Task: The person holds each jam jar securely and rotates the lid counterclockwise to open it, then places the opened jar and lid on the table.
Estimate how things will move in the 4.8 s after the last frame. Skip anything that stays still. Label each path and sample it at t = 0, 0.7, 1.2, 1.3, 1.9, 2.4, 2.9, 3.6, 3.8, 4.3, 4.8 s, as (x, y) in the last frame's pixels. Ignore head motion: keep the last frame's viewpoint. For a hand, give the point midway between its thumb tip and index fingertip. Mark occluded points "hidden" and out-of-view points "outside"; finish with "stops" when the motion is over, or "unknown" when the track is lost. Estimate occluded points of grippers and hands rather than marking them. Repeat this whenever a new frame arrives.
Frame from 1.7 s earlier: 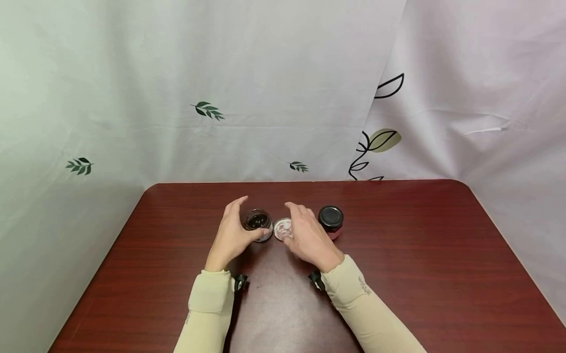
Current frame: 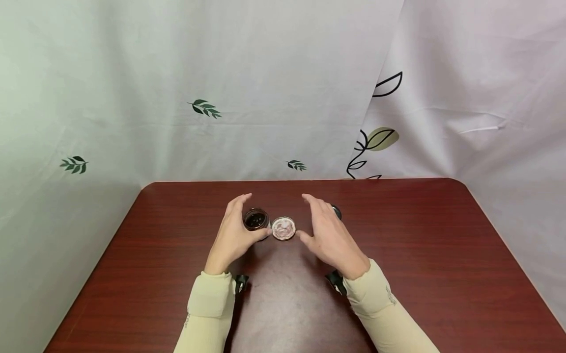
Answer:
left hand: (255, 213) (261, 212) (270, 212) (272, 213) (283, 214) (291, 215) (302, 218) (313, 221) (316, 222) stops
right hand: (298, 214) (311, 210) (313, 211) (314, 211) (318, 212) (320, 212) stops

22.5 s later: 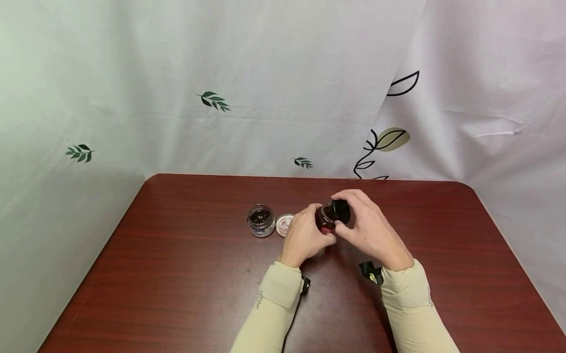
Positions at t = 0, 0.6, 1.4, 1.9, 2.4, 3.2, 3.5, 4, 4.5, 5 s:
black jar lid: (341, 211) (342, 210) (346, 208) (351, 207) (353, 210) (355, 214) (353, 217) (353, 219) (351, 223) (350, 226)
right hand: (334, 212) (335, 210) (340, 208) (347, 208) (350, 211) (350, 215) (349, 217) (349, 220) (348, 222) (346, 226)

